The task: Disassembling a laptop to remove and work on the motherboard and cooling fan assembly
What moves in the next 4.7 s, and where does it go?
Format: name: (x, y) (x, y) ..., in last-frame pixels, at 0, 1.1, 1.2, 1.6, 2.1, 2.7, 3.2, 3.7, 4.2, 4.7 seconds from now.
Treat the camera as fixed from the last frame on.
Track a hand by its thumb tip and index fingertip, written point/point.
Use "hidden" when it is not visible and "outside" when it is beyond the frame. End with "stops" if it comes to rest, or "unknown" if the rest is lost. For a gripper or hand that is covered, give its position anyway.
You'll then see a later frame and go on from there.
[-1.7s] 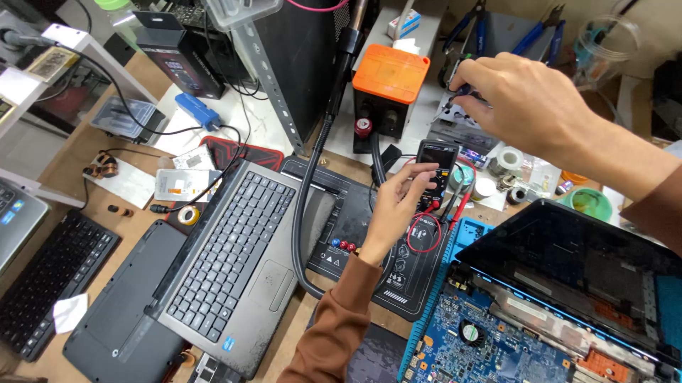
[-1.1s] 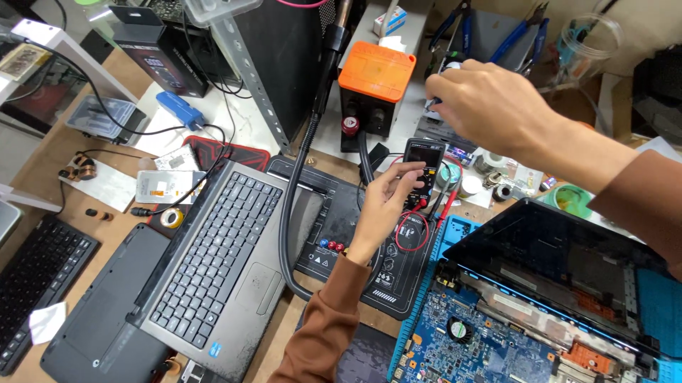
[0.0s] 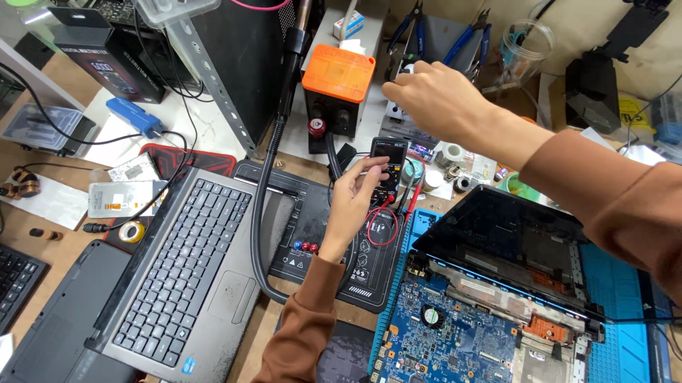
blue laptop motherboard: (450, 340) (450, 340) (450, 340) (450, 340) (450, 340) (450, 340) (450, 340) (450, 340) (450, 340) (446, 354)
small blue-capped screwdriver: (388, 96) (401, 120) stops
left hand: (377, 167)/(389, 158) (421, 202)/(433, 189) (422, 216)/(430, 205) (422, 267)/(430, 249) (429, 304)/(436, 291) (437, 314)/(440, 297) (433, 312)/(438, 298) stops
right hand: (417, 98)/(406, 102) (437, 212)/(440, 186) (457, 243)/(468, 227) (512, 360)/(505, 355) (514, 343)/(512, 328) (520, 350)/(515, 333) (514, 351)/(511, 335) (513, 349)/(509, 333) (519, 356)/(518, 336) (520, 354)/(514, 330)

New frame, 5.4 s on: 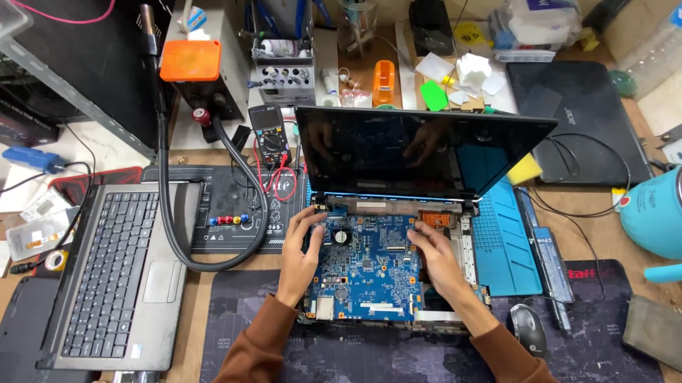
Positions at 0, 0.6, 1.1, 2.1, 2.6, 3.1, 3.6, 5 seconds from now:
blue laptop motherboard: (365, 267) (365, 267) (366, 267) (360, 270) (357, 271) (344, 280) (305, 280) (261, 215)
opened laptop chassis with black screen: (396, 211) (396, 211) (396, 211) (396, 211) (396, 217) (397, 236) (385, 247) (385, 247)
left hand: (318, 226)/(327, 215) (299, 223)/(305, 214) (309, 231)/(319, 233) (312, 230)/(319, 236) (305, 231)/(309, 246) (292, 240)/(294, 257) (251, 241)/(266, 241) (213, 187)/(217, 184)
right hand: (412, 233)/(409, 225) (413, 233)/(408, 226) (418, 232)/(414, 225) (451, 137)/(469, 97) (431, 163)/(449, 136) (442, 214)/(458, 205) (363, 286)/(364, 282) (289, 262)/(276, 256)

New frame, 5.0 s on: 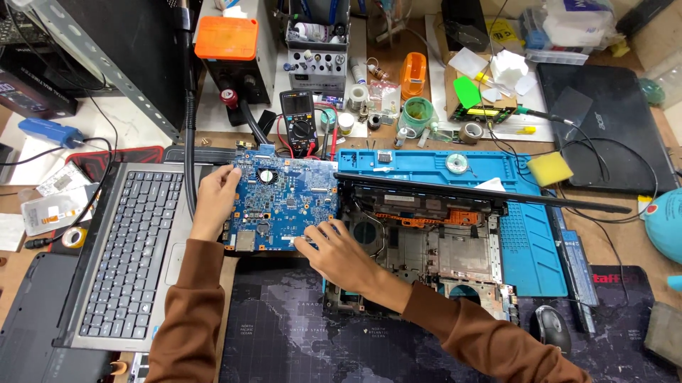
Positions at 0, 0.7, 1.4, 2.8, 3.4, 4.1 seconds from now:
opened laptop chassis with black screen: (421, 239) (421, 239) (432, 249) (436, 238) (435, 244) (435, 244)
left hand: (236, 170)/(239, 168) (361, 264)/(363, 256) (435, 331)/(437, 282) (435, 299)/(430, 264) (345, 273)/(346, 253) (361, 272)/(370, 262)
right hand: (312, 251)/(301, 243) (388, 245)/(383, 235) (484, 193)/(499, 189) (462, 229)/(470, 220) (335, 270)/(334, 260) (353, 297)/(362, 297)

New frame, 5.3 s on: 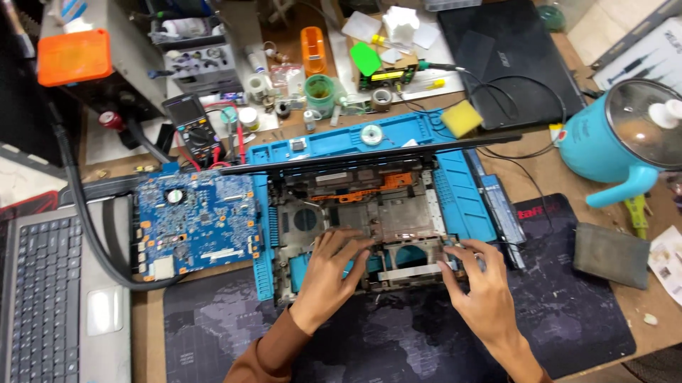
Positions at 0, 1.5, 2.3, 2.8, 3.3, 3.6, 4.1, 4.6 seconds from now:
opened laptop chassis with black screen: (360, 221) (360, 221) (360, 221) (360, 221) (360, 221) (360, 221) (360, 221) (365, 205)
gray rectangular block: (611, 255) (611, 255) (611, 255) (611, 255) (611, 255) (587, 244) (539, 148) (505, 64)
left hand: (367, 254)/(373, 242) (425, 232)/(429, 225) (417, 235)/(424, 228) (435, 245)/(441, 235) (453, 243)/(459, 234) (462, 244)/(466, 236) (466, 232)/(471, 223) (464, 182)/(469, 171)
right hand: (442, 268)/(447, 250) (450, 187)/(462, 158) (472, 200)/(487, 179) (548, 222)/(578, 211) (564, 242)/(612, 221) (551, 241)/(585, 227) (558, 141)/(533, 139) (522, 63)/(514, 81)

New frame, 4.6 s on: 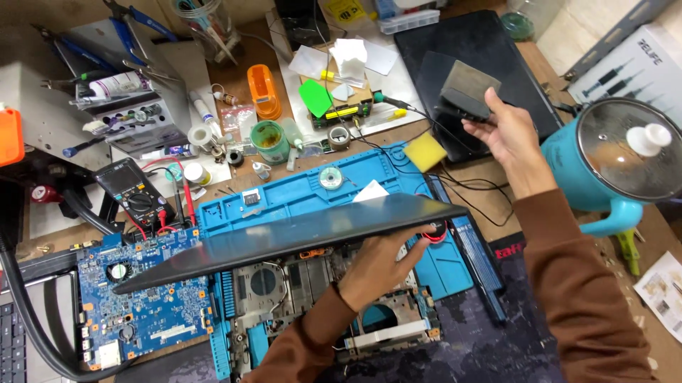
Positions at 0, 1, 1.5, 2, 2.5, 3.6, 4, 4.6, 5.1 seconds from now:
blue laptop motherboard: (147, 298) (147, 298) (147, 298) (147, 298) (146, 294) (139, 295) (120, 298) (119, 312) (94, 334)
opened laptop chassis with black screen: (325, 266) (315, 280) stops
gray rectangular block: (469, 90) (444, 61) stops
left hand: (425, 242)/(431, 227) (365, 268)/(376, 252) (265, 313)/(277, 292) (126, 314)/(133, 299) (117, 298)/(111, 286) (63, 306)/(64, 296) (22, 327)/(9, 316) (7, 349)/(16, 332) (9, 373)/(21, 370)
right hand: (488, 87)/(482, 104) (470, 78)/(457, 67) (364, 285)/(359, 258) (156, 354)/(160, 315) (149, 342)/(164, 293) (148, 337)/(161, 301) (132, 333)/(148, 302) (116, 337)/(125, 306) (60, 357)/(65, 326)

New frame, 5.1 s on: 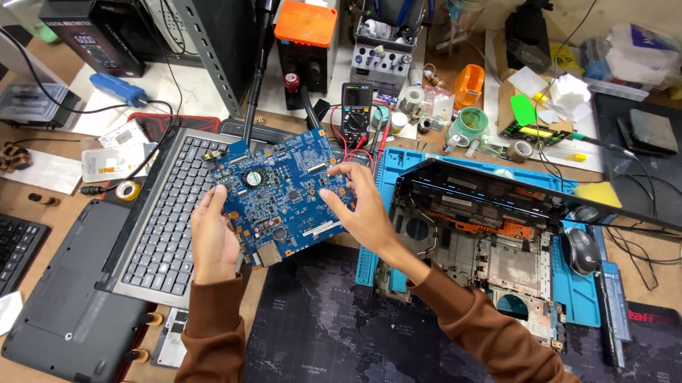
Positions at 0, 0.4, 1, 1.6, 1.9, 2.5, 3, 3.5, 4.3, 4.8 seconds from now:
blue laptop motherboard: (281, 197) (308, 188) (321, 176) (320, 180) (315, 185) (345, 240) (314, 255) (203, 291) (100, 332) (119, 327)
opened laptop chassis with black screen: (472, 250) (472, 250) (472, 250) (472, 250) (471, 244) (477, 230) (381, 212) (201, 224) (90, 252) (104, 252)
left hand: (217, 191)/(221, 194) (249, 188)/(250, 185) (276, 178)/(269, 178) (274, 180)/(270, 181) (269, 186)/(262, 185) (294, 210)/(294, 201) (240, 236)/(245, 225) (105, 323)/(112, 307) outside/(16, 371) (32, 376)/(43, 365)
right hand: (322, 191)/(328, 172) (360, 206)/(365, 175) (357, 303)/(349, 291) (515, 209)/(538, 191) (518, 199)/(549, 180) (536, 177)/(559, 169) (408, 136)/(419, 125) (104, 150)/(109, 139) outside outside

